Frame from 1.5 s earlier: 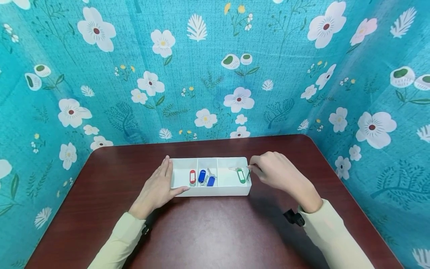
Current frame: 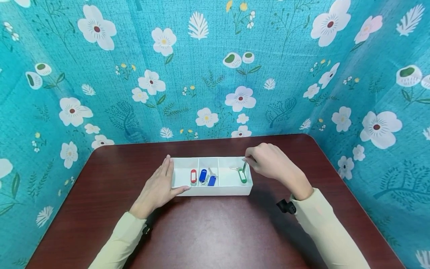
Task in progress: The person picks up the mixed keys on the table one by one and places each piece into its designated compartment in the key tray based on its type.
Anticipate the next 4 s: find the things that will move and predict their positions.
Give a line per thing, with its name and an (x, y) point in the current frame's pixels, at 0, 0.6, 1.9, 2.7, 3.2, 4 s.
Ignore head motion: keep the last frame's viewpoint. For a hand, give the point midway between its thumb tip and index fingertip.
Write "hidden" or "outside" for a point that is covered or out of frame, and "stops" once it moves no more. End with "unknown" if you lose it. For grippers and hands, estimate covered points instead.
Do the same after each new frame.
key with green tag: (245, 166) (242, 164) (232, 161) (230, 161) stops
right hand: (250, 162) (248, 161) (238, 158) (235, 157) stops

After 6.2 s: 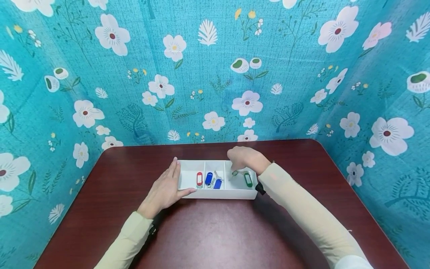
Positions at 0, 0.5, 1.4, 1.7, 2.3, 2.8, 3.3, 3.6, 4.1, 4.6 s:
key with green tag: (235, 173) (241, 182) stops
right hand: (236, 168) (234, 169) (242, 171) (243, 170) (248, 167) (259, 164) (268, 166) (272, 168) (276, 169) (278, 167)

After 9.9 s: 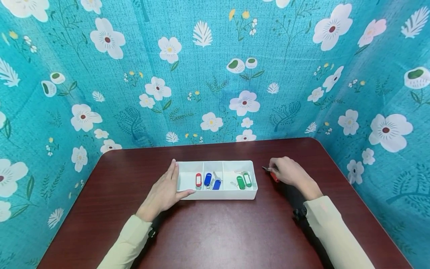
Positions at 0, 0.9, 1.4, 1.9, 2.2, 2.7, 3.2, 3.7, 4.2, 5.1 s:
key with red tag: (272, 174) (267, 171) (266, 170) (265, 168) (264, 166) (259, 164) (255, 164) (249, 164) (242, 165) (228, 165)
right hand: (275, 171) (271, 168) (271, 166) (271, 164) (270, 162) (265, 159) (260, 159) (254, 159) (246, 159) (231, 158)

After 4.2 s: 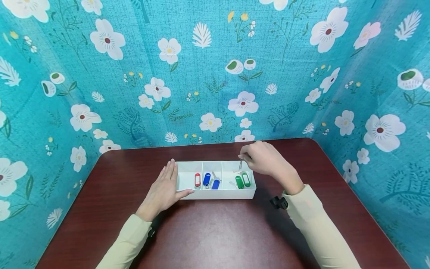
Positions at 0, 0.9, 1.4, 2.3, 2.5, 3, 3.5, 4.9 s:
key with red tag: (241, 164) (227, 164) (218, 164) (207, 165) (205, 165) (201, 165) (198, 165) (187, 168)
right hand: (245, 159) (230, 158) (219, 158) (207, 161) (205, 161) (201, 160) (199, 161) (188, 165)

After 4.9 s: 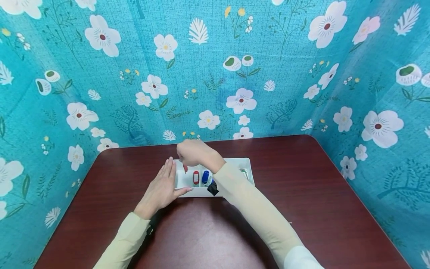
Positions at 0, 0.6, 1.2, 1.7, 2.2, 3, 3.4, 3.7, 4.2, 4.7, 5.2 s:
key with red tag: (185, 167) (183, 167) (183, 167) (181, 168) (182, 168) (181, 172) (182, 173) (182, 173) (187, 176) stops

